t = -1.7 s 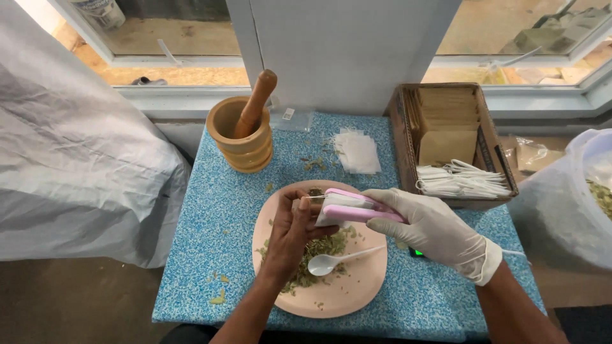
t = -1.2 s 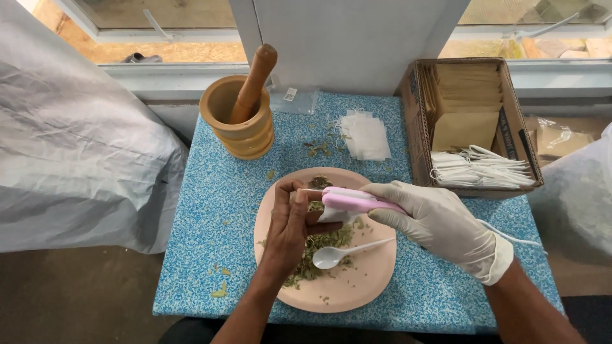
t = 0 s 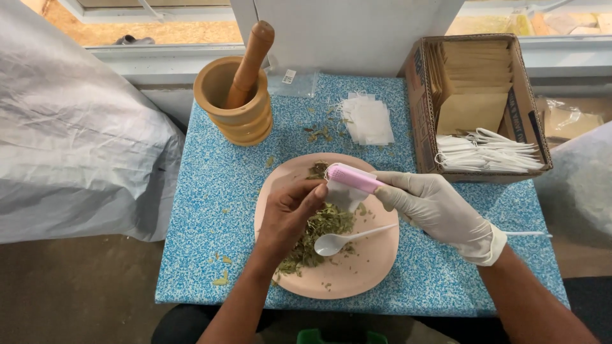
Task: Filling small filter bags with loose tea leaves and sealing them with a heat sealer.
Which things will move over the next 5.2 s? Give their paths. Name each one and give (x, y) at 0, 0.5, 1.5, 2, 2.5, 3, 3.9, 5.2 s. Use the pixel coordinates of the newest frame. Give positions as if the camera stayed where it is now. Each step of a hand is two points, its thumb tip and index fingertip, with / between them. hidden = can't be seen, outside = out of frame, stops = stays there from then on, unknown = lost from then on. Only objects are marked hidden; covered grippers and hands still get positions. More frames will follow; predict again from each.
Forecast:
pink heat sealer: (373, 185) (390, 177) (391, 180) (389, 182) (388, 183) (379, 179) (377, 163) (378, 173)
white filter tea bag: (344, 194) (360, 189) (357, 187) (356, 190) (356, 192) (351, 185) (344, 171) (345, 179)
left hand: (323, 190)/(333, 182) (355, 180)/(362, 166) (343, 178)/(343, 170) (340, 184)/(337, 172) (340, 185)/(336, 176) (347, 180)/(339, 173) (334, 157)/(335, 150) (338, 170)/(337, 162)
right hand: (375, 189)/(366, 176) (387, 182)/(385, 156) (389, 186)/(381, 161) (389, 191)/(379, 168) (389, 192)/(378, 169) (378, 178)/(375, 161) (375, 171)/(372, 144) (382, 182)/(377, 159)

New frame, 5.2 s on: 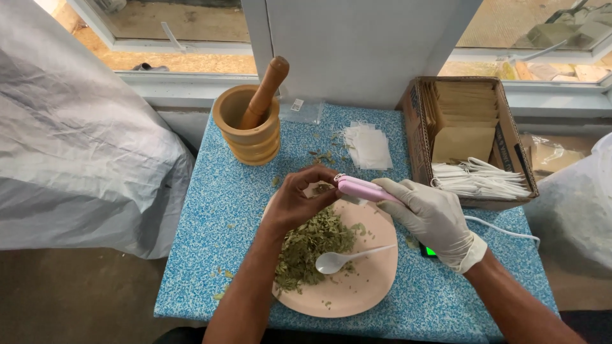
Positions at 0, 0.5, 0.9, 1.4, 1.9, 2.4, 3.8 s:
pink heat sealer: (381, 194) (385, 195) (384, 201) (385, 202) (391, 203) (460, 217) (497, 247)
white filter tea bag: (350, 199) (356, 200) (358, 206) (361, 207) (361, 207) (356, 193) (346, 195)
left hand: (344, 190)/(343, 183) (345, 194)/(345, 188) (348, 198)/(346, 195) (352, 202)/(348, 199) (353, 200)/(349, 195) (338, 192)/(337, 191) (344, 205)/(350, 194)
right hand: (384, 203)/(379, 182) (384, 204)/(381, 180) (385, 208)/(385, 187) (385, 201)/(377, 196) (386, 211)/(389, 186) (460, 231)/(458, 201) (348, 211)/(334, 193)

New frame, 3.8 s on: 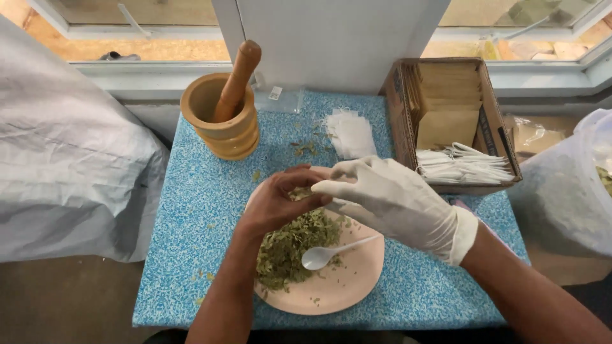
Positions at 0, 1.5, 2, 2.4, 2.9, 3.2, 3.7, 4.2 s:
white filter tea bag: (327, 189) (467, 131) hidden hidden hidden hidden hidden hidden
left hand: (327, 199)/(332, 187) (310, 173)/(316, 171) (306, 173)/(310, 172) (295, 174)/(298, 172) (272, 167)/(275, 161) stops
right hand: (329, 207)/(314, 189) (474, 124)/(481, 119) (447, 137)/(466, 166) (453, 123)/(451, 124) (355, 156)/(347, 136) (358, 154)/(349, 128) (352, 147)/(363, 139) (356, 156)/(352, 151)

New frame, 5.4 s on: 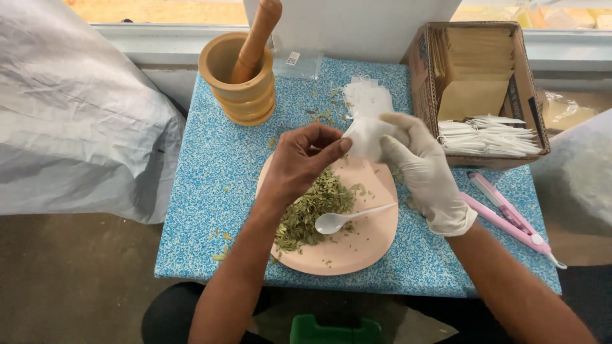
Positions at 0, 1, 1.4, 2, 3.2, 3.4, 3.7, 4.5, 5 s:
white filter tea bag: (368, 140) (350, 174) (341, 183) (330, 169) (292, 169) (297, 175) (297, 182) (310, 194) (315, 192)
white plastic spoon: (347, 217) (347, 217) (347, 217) (347, 217) (377, 190) (358, 193) (354, 192) (373, 180) (365, 183)
left hand: (350, 145)/(348, 143) (366, 193)/(369, 149) (349, 200)/(352, 169) (333, 182)/(335, 152) (297, 182)/(300, 153) (301, 189)/(306, 160) (300, 196)/(310, 168) (321, 210)/(325, 181) (323, 207)/(325, 176)
right hand: (379, 136)/(383, 116) (365, 175)/(363, 168) (358, 198)/(342, 180) (362, 181)/(360, 161) (390, 182)/(397, 190) (370, 184)/(379, 197) (362, 191)/(359, 192) (386, 182)/(372, 172) (388, 179)/(371, 174)

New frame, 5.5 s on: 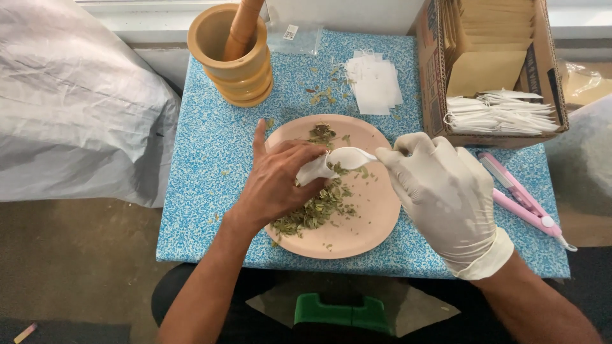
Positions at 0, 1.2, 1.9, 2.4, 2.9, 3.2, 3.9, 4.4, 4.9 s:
white filter tea bag: (316, 170) (311, 154) (323, 171) (332, 174) (340, 177) (339, 178) (339, 173) (341, 178) (336, 172)
white plastic spoon: (373, 159) (371, 161) (380, 161) (374, 165) (371, 162) (369, 163) (386, 138) (387, 144) (391, 135)
left hand: (330, 182)/(327, 153) (321, 173)/(320, 136) (332, 188)/(335, 154) (332, 190)/(340, 149) (335, 186)/(344, 152) (336, 184)/(340, 159) (333, 176)/(340, 148) (333, 177)/(345, 149) (332, 172)/(339, 146)
right hand: (390, 154)/(384, 152) (381, 163)/(377, 162) (396, 164)/(385, 150) (395, 159)/(382, 158) (409, 151)/(378, 148) (395, 155)/(372, 148) (419, 133)/(394, 124) (416, 137)/(395, 130) (431, 128)/(400, 121)

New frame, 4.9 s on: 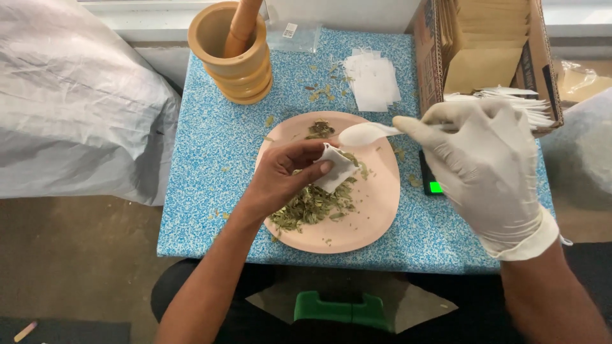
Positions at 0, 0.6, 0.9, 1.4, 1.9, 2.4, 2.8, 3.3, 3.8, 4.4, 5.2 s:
white filter tea bag: (335, 168) (326, 159) (335, 165) (340, 169) (340, 171) (340, 173) (318, 153) (283, 139) (284, 141) (331, 152) (341, 152)
white plastic spoon: (388, 131) (355, 178) stops
left hand: (330, 168)/(338, 143) (319, 155)/(318, 136) (331, 165)/(330, 145) (336, 169)/(336, 147) (340, 172)/(340, 149) (337, 172)/(339, 153) (312, 154)/(313, 134) (275, 135)/(273, 115) (279, 137)/(277, 116) (321, 151)/(318, 131) (332, 154)/(334, 141)
right hand: (427, 124)/(396, 116) (370, 181)/(380, 176) (373, 151)/(365, 143) (370, 155)/(366, 153) (368, 163)/(360, 156) (369, 159)/(364, 155) (378, 126)/(376, 117) (318, 120)/(317, 116) (329, 116)/(322, 109) (345, 152)/(345, 142) (356, 150)/(352, 144)

